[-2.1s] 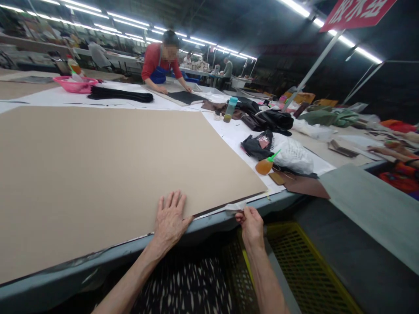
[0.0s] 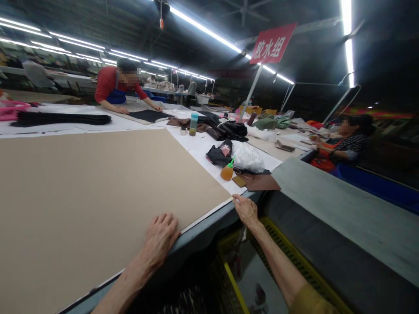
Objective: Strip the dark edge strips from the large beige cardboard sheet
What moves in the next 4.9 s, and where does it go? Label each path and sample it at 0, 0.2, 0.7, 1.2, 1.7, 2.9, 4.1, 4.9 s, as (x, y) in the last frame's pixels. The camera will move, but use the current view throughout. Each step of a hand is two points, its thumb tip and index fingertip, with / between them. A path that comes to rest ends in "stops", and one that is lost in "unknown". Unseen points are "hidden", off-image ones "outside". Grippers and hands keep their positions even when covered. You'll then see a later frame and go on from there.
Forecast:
thin whitish tape strip: (244, 233) (240, 227) (234, 221) hidden hidden (259, 196) hidden (289, 220)
large beige cardboard sheet: (92, 199) (97, 196) (101, 196) (101, 196) (93, 201) (91, 198) stops
left hand: (177, 229)/(176, 227) (175, 230)/(180, 230) (177, 218)/(176, 223) (177, 220)/(177, 224) (179, 225)/(181, 219) (178, 225)/(181, 218) (177, 226)/(181, 219) (175, 226)/(180, 222)
right hand: (235, 200)/(233, 197) (235, 198)/(233, 197) (229, 200)/(228, 201) (226, 203)/(224, 206) (230, 202)/(227, 205) (269, 188)/(267, 189) (238, 198)/(236, 200) (295, 210)/(299, 214)

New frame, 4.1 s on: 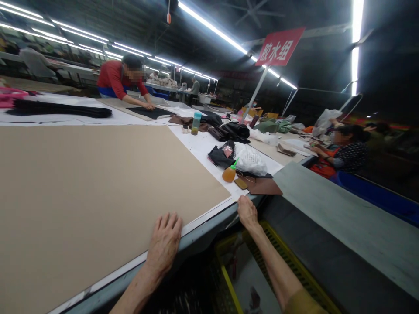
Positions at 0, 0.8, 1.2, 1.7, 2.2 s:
thin whitish tape strip: hidden (292, 227) (233, 242) (162, 267) (138, 296)
left hand: (178, 229)/(181, 221) (176, 229)/(181, 225) (190, 259)/(196, 246) (166, 263)/(170, 258) (158, 291)/(159, 287)
right hand: (240, 202)/(238, 204) (300, 217)/(304, 222) (241, 236)/(242, 240) (177, 269)/(175, 278) (163, 289)/(159, 301)

